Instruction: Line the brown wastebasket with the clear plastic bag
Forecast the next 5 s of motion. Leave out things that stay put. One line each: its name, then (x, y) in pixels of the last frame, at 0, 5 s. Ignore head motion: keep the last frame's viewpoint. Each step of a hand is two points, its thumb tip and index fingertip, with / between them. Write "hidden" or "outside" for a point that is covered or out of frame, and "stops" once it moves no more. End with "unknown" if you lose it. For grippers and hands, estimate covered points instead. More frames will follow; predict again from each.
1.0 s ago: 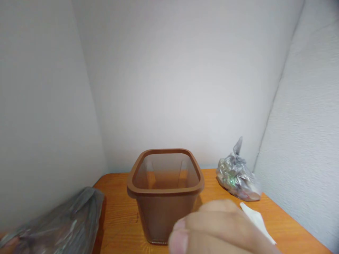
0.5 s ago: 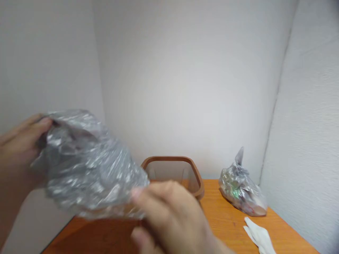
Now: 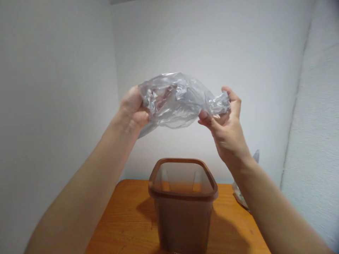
clear plastic bag: (179, 101) (180, 172)
left hand: (160, 90)/(169, 77) (147, 164)/(150, 169)
right hand: (200, 113)/(223, 88) (213, 174)/(214, 179)

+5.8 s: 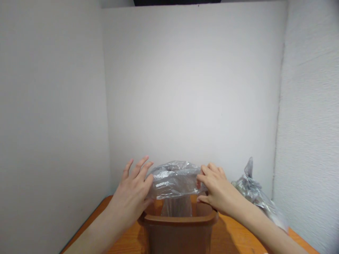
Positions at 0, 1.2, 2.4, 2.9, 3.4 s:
clear plastic bag: (176, 185) (178, 207) (184, 209) (185, 206) (190, 207)
brown wastebasket: (179, 226) (179, 226) (183, 217) (184, 215) (188, 214)
left hand: (149, 195)/(150, 188) (127, 215)/(128, 212) (149, 193)/(146, 203) (150, 199)/(149, 209) (156, 201)/(161, 198)
right hand: (200, 190)/(203, 190) (241, 213)/(234, 207) (223, 220)/(215, 201) unknown

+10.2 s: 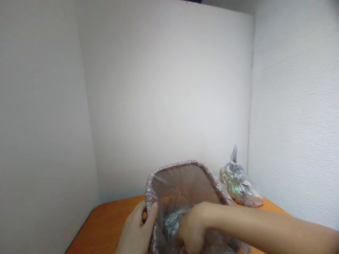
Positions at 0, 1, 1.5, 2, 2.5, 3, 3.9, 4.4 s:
clear plastic bag: (186, 205) (182, 192) (180, 185) (180, 184) (180, 187) stops
brown wastebasket: (188, 210) (181, 206) (177, 205) stops
right hand: (184, 253)/outside (232, 201)/(226, 190) (213, 195)/(216, 186) (213, 190)/(212, 189) (214, 196)/(212, 194) (217, 183)/(210, 186) (214, 194)/(211, 191) (211, 195)/(209, 192)

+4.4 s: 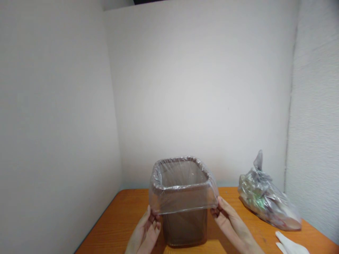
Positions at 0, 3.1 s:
left hand: (152, 211)/(152, 209) (146, 162)/(146, 171)
right hand: (218, 200)/(217, 196) (216, 165)/(216, 170)

